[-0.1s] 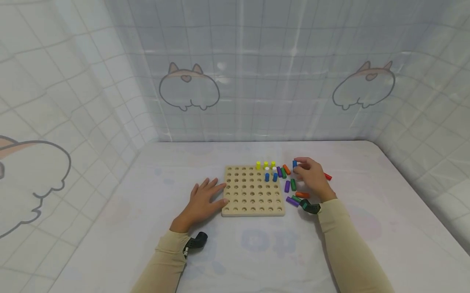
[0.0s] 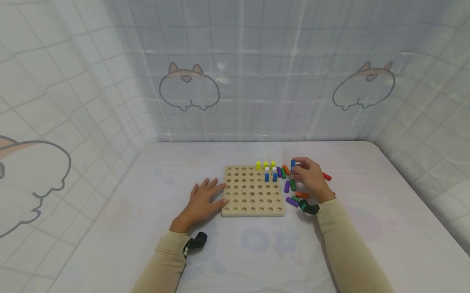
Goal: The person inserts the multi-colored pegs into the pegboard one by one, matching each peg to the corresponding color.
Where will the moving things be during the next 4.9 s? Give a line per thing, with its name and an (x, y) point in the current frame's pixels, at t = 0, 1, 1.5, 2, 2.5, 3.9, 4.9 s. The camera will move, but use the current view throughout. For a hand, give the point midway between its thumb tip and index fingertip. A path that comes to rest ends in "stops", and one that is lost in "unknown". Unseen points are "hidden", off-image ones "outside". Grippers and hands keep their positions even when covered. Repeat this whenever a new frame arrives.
blue peg: (293, 164) (284, 161) (278, 162) (269, 165) (263, 170) (259, 176) (260, 175)
right hand: (288, 164) (277, 160) (271, 162) (263, 165) (257, 170) (252, 174) (265, 164)

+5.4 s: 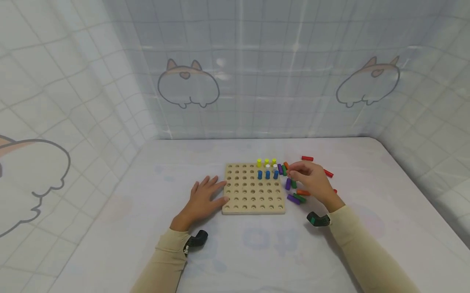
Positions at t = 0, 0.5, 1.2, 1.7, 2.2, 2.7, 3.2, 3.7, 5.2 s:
green peg: (300, 197) (300, 197) (300, 197) (298, 197) (299, 197) (298, 193) (299, 188) (296, 182) (282, 177)
right hand: (284, 172) (291, 182) (294, 195) (295, 199) (294, 200) (294, 196) (294, 187) (292, 181) (276, 176)

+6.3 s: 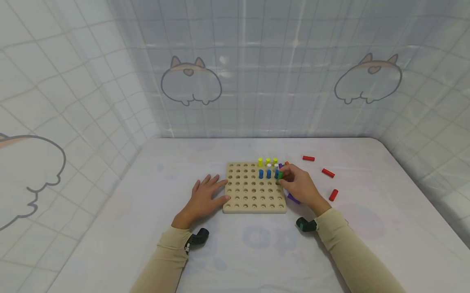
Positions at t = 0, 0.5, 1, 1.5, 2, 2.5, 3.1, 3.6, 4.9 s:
right hand: (274, 178) (274, 179) (273, 179) (274, 178) (284, 171) (292, 170) (289, 176) stops

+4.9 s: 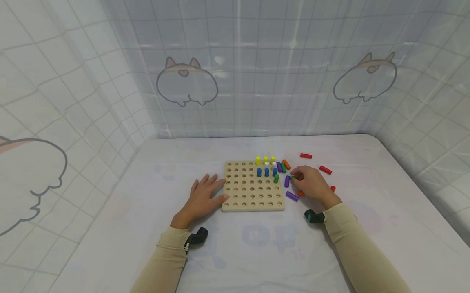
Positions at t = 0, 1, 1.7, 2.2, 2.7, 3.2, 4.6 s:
green peg: (293, 177) (293, 171) (285, 166) (279, 165) (271, 168) (268, 173) (268, 176)
right hand: (286, 179) (286, 166) (279, 163) (273, 163) (265, 166) (261, 172) (261, 175)

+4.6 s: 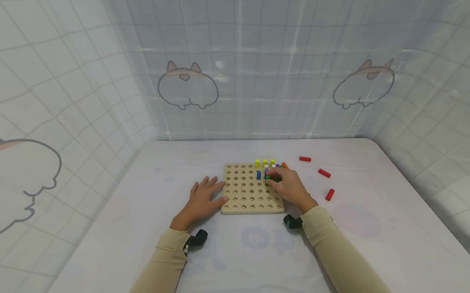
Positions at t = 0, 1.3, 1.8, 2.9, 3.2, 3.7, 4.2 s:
right hand: (260, 179) (261, 179) (272, 167) (280, 166) (277, 167) stops

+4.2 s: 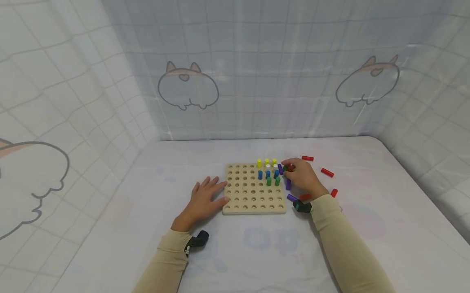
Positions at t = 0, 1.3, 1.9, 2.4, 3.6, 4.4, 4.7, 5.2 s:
green peg: (286, 168) (288, 170) (289, 170) (290, 164) (271, 164) (260, 176) (260, 180) (260, 181)
right hand: (278, 170) (278, 171) (278, 171) (279, 163) (263, 164) (253, 175) (252, 178) (252, 182)

